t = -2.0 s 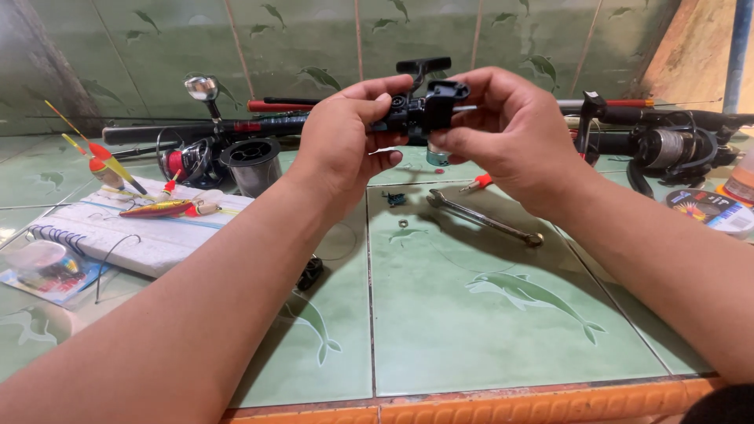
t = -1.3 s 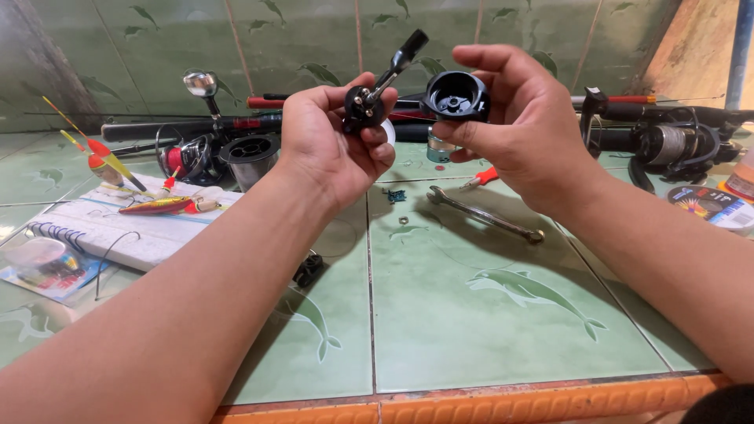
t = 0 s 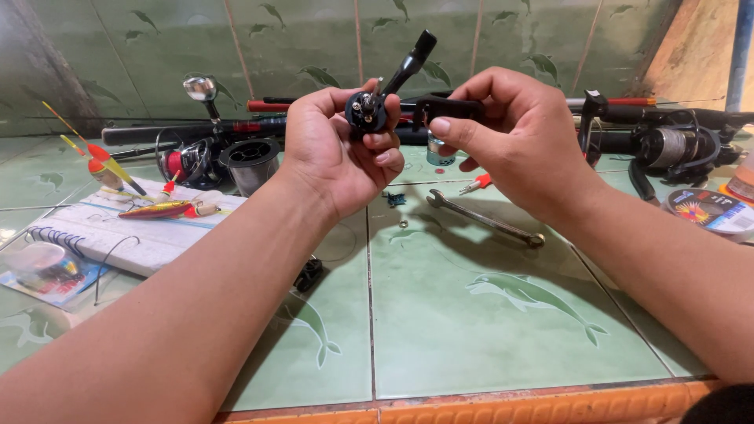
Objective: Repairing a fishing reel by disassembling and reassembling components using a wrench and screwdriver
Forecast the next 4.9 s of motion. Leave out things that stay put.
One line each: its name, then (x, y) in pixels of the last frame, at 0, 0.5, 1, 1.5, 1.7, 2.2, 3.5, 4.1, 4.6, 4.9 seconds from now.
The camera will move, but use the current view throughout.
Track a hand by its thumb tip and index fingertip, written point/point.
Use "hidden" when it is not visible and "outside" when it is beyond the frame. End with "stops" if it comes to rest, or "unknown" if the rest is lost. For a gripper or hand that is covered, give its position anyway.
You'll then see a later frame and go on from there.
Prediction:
black fishing reel body: (366, 111) (368, 109) (369, 110) (373, 102) (378, 105) (386, 114) (404, 111) (415, 98) (425, 78) (428, 82)
black reel rotor: (448, 112) (431, 182) (439, 199) stops
left hand: (356, 95)/(375, 83) (356, 97)/(371, 79) (359, 96)/(377, 81) (361, 69)/(397, 88) (345, 62)/(398, 109) (361, 70)/(397, 117) (362, 70)/(411, 124) (361, 76)/(391, 114) (376, 99)/(392, 100) (412, 99)/(418, 102)
right hand: (444, 132)/(451, 114) (431, 205)/(421, 175) (431, 171)/(430, 152) (441, 122)/(441, 108) (427, 160)/(440, 149) (411, 202)/(443, 181) (475, 101)/(459, 135) (483, 89)/(464, 123) (472, 89)/(461, 94) (456, 103)/(449, 96)

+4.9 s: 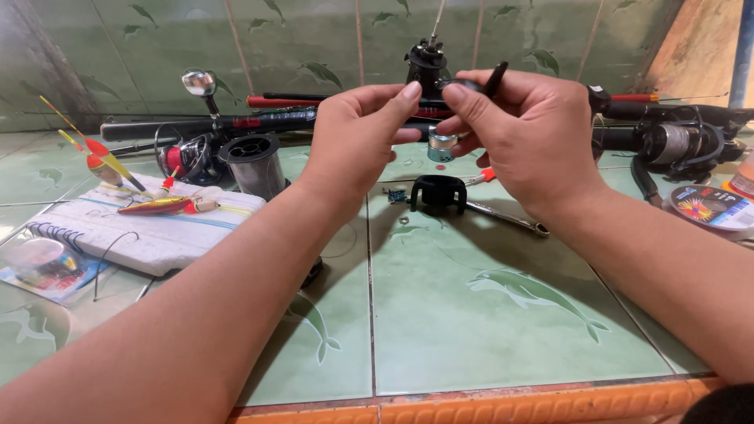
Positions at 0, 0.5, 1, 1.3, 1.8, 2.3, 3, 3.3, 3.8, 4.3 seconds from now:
black fishing reel body: (428, 74) (398, 83) (420, 93) (416, 93) (398, 90) (399, 91) (402, 93) (401, 92) (402, 92) (412, 98)
left hand: (411, 92)/(418, 95) (394, 84)/(419, 87) (421, 106)/(437, 93) (420, 111)/(412, 78) (409, 110)/(389, 61) (409, 109)/(387, 62) (414, 121)/(390, 66) (412, 121)/(389, 61) (413, 110)/(386, 69) (422, 120)/(400, 67)
right hand: (456, 96)/(449, 89) (418, 154)/(412, 110) (453, 100)/(446, 80) (460, 89)/(453, 73) (461, 96)/(449, 119) (458, 101)/(453, 119) (478, 102)/(462, 125) (471, 108)/(460, 128) (465, 104)/(449, 143) (453, 112)/(440, 140)

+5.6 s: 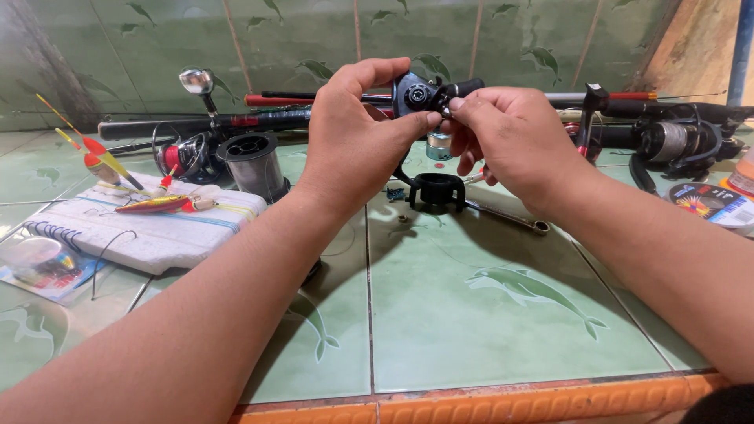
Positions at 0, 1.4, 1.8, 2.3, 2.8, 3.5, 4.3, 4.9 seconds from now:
left hand: (426, 124)/(405, 69) (425, 117)/(400, 61) (426, 118)/(403, 60) (423, 115)/(397, 63) (422, 112)/(394, 64) (425, 117)/(400, 64) (380, 115)/(397, 69) (413, 96)/(412, 83)
right hand: (461, 105)/(450, 134) (455, 113)/(454, 107) (460, 101)/(452, 114) (466, 89)/(464, 93) (500, 73)/(472, 89) (464, 98)/(457, 109) (455, 111)/(454, 113) (464, 102)/(460, 107)

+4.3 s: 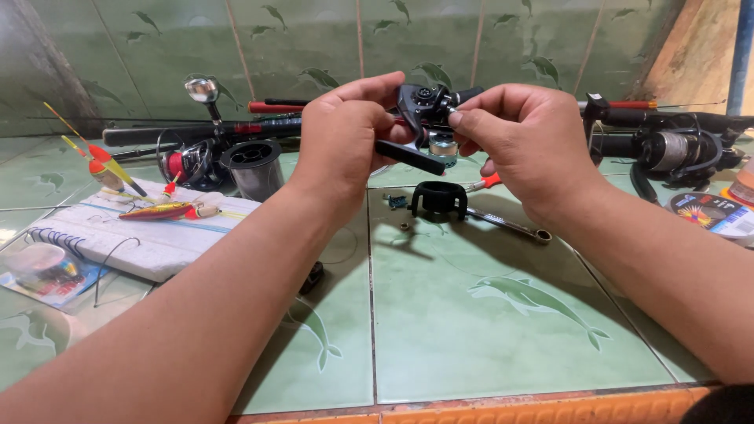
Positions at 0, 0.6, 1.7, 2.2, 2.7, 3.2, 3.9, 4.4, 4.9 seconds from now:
black fishing reel body: (424, 107) (429, 96) (423, 107) (418, 112) (417, 121) stops
left hand: (385, 123)/(401, 78) (418, 105)/(416, 92) (399, 87)/(406, 103) (399, 90)/(411, 101) (398, 89)/(420, 115) (394, 92)/(416, 116) (395, 92)/(416, 113) (400, 91)/(420, 108) (400, 86)/(426, 99)
right hand: (458, 120)/(457, 122) (467, 111)/(464, 116) (464, 110)/(460, 112) (458, 115)/(454, 114) (450, 121)/(450, 116) (441, 124)/(443, 120) (436, 128)/(436, 121) stops

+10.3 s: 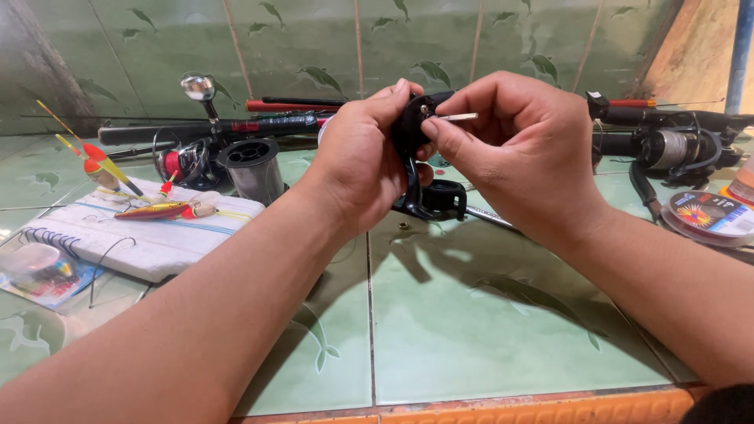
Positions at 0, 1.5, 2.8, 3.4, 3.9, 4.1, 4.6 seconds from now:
left hand: (405, 81)/(419, 101) (399, 100)/(417, 85) (396, 96)/(413, 89) (394, 94)/(416, 80) (392, 81)/(416, 78) (394, 98)/(424, 79) (402, 109)/(428, 83)
right hand: (433, 131)/(442, 122) (445, 125)/(461, 132) (444, 125)/(452, 131) (439, 136)/(445, 130) (438, 134)/(444, 130) (445, 131)/(454, 131) (454, 119)/(463, 143)

